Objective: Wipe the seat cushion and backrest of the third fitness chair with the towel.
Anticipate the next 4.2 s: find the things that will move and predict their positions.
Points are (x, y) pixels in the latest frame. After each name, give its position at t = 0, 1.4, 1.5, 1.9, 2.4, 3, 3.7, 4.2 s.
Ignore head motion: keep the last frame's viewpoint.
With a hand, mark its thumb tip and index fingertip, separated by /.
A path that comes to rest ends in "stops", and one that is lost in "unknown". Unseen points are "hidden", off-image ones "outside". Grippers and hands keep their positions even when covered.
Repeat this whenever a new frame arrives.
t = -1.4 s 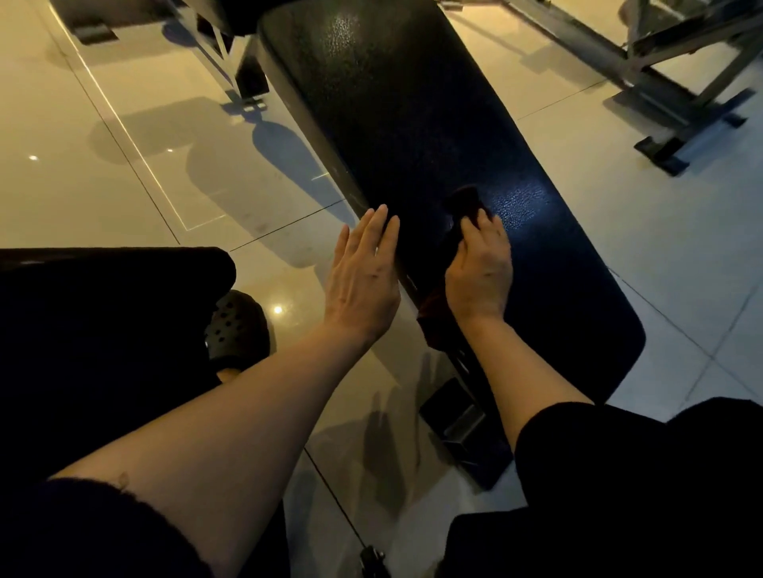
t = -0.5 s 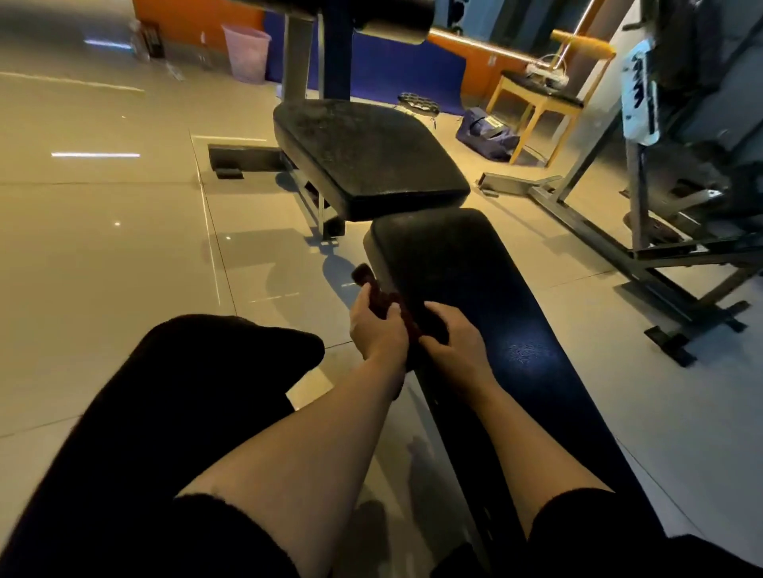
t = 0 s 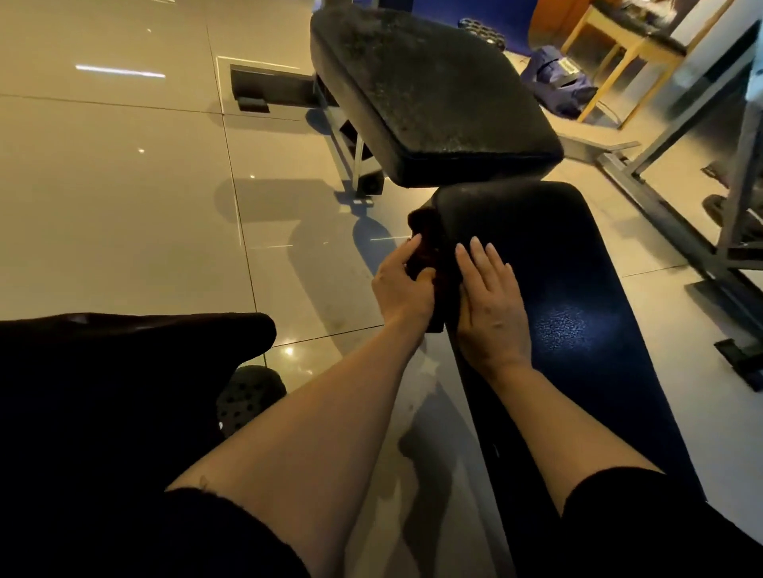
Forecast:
dark red towel: (429, 260) (418, 256) (426, 301) (423, 270) (437, 325) (455, 345) (450, 367) (459, 436)
left hand: (425, 265)/(417, 234) (424, 259)/(417, 242) (421, 278)/(406, 264) (419, 273)/(416, 262) (433, 311)/(425, 294) (465, 359)/(460, 339) (465, 376)/(456, 352) (470, 440)/(466, 420)
right hand: (460, 284)/(461, 248) (464, 281)/(479, 248) (464, 281)/(479, 247) (465, 282)/(479, 249) (474, 297)/(484, 264) (509, 418)/(514, 379) stops

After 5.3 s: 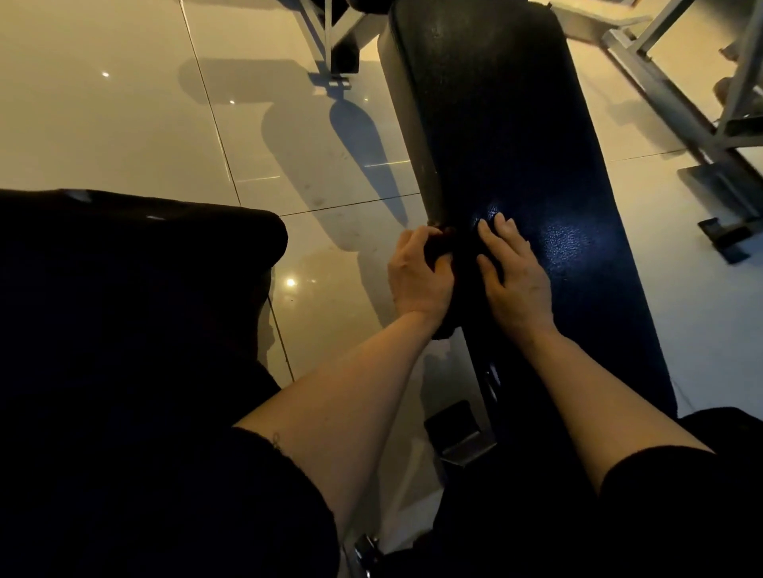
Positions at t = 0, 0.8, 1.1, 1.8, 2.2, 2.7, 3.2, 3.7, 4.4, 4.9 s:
dark red towel: (442, 265) (405, 171) (425, 226) (418, 177) (417, 156) (400, 182) (411, 182) (421, 167) (405, 187) (397, 155)
left hand: (443, 247)/(440, 237) (411, 173)/(403, 151) (422, 231)/(430, 215) (429, 170)/(419, 161) (424, 159)/(417, 140) (383, 157)/(366, 152) (428, 182)/(397, 170) (440, 172)/(406, 149) (427, 186)/(397, 182) (404, 193)/(397, 149)
right hand: (482, 256)/(482, 220) (476, 226)/(474, 196) (476, 225)/(472, 198) (474, 233)/(471, 201) (466, 244)/(471, 204) stops

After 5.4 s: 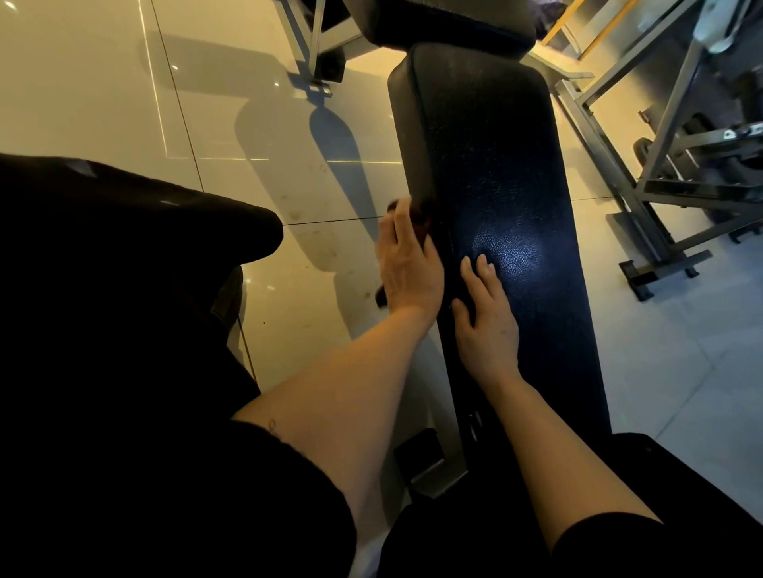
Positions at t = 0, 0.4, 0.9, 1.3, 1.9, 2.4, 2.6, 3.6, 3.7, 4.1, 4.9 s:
dark red towel: (408, 235) (422, 245) (412, 251) (426, 345) (447, 317) (440, 338) (431, 320) (440, 298) (446, 304) (435, 325) (425, 317)
left hand: (424, 239)/(413, 207) (430, 256)/(431, 232) (425, 257)/(422, 233) (428, 344)/(428, 324) (450, 327)/(445, 302) (444, 348)/(443, 334) (446, 325)/(448, 308) (432, 309)/(445, 296) (438, 316)/(450, 299) (439, 335)/(447, 322) (435, 320)/(424, 307)
right hand: (459, 299)/(468, 256) (458, 301)/(467, 256) (473, 309)/(479, 271) (498, 357)/(488, 324) (493, 368)/(485, 330) stops

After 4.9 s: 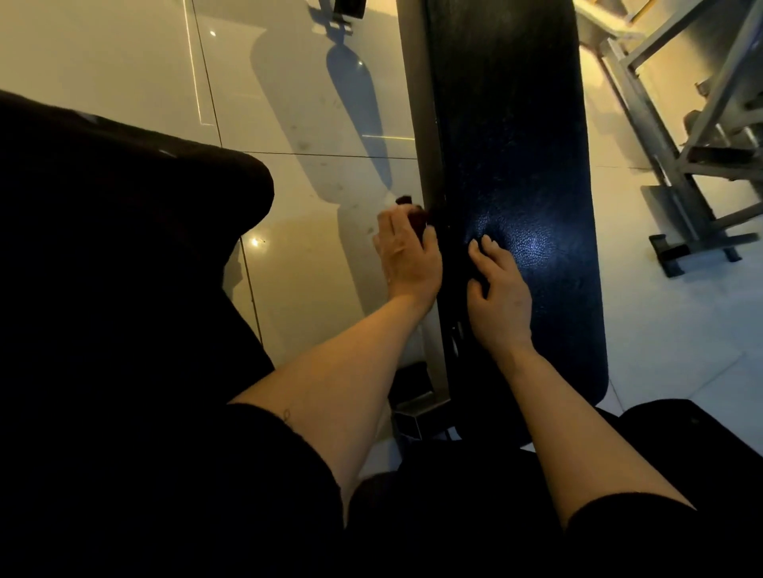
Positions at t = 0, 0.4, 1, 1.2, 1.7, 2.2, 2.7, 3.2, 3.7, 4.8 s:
dark red towel: (414, 224) (428, 206) (415, 277) (423, 229) (425, 265) (418, 259) (415, 257) (426, 245) (420, 224) (422, 290)
left hand: (423, 226)/(414, 215) (433, 208)/(428, 185) (419, 284)/(408, 256) (442, 227)/(431, 211) (439, 263)/(428, 253) (425, 255)/(414, 247) (428, 245)/(417, 238) (440, 247)/(430, 233) (447, 246)/(439, 225) (432, 286)/(420, 281)

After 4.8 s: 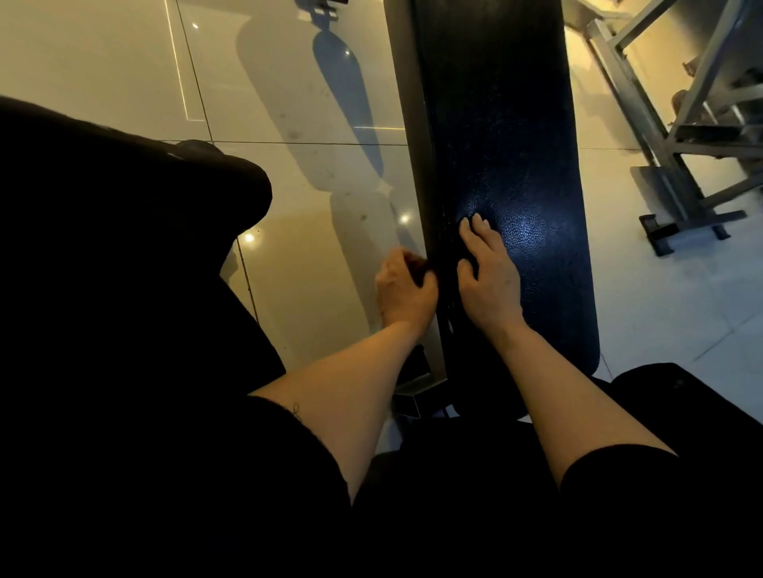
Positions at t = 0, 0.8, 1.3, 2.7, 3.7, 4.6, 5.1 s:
dark red towel: (416, 272) (404, 251) (425, 299) (412, 292) (429, 322) (406, 354) (410, 346)
left hand: (425, 267)/(414, 262) (442, 251)/(431, 235) (465, 293)/(455, 277) (432, 285)/(398, 273) (447, 314)/(440, 293) (448, 358)/(450, 348) (438, 331)/(446, 319)
right hand: (465, 259)/(464, 218) (483, 318)/(476, 278) (485, 374)/(479, 316) (470, 374)/(480, 320) stops

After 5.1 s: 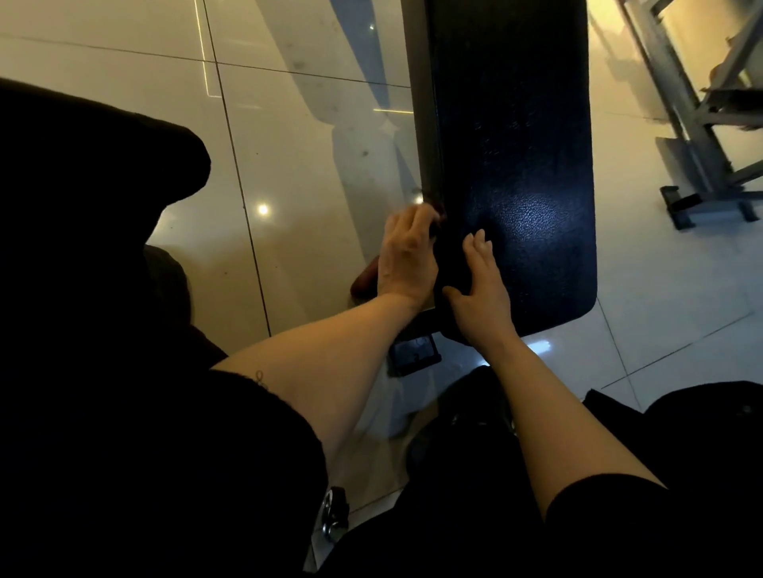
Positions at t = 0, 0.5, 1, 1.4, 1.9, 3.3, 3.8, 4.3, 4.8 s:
dark red towel: (396, 255) (409, 245) (401, 219) (404, 238) (401, 213) (403, 183) (423, 239) (405, 254) (401, 259)
left hand: (425, 241)/(434, 226) (426, 232)/(434, 217) (422, 204)/(414, 179) (417, 239)/(415, 217) (422, 211)/(423, 189) (410, 188)/(392, 165) (433, 243)/(435, 216) (432, 231)/(421, 227) (429, 253)/(424, 241)

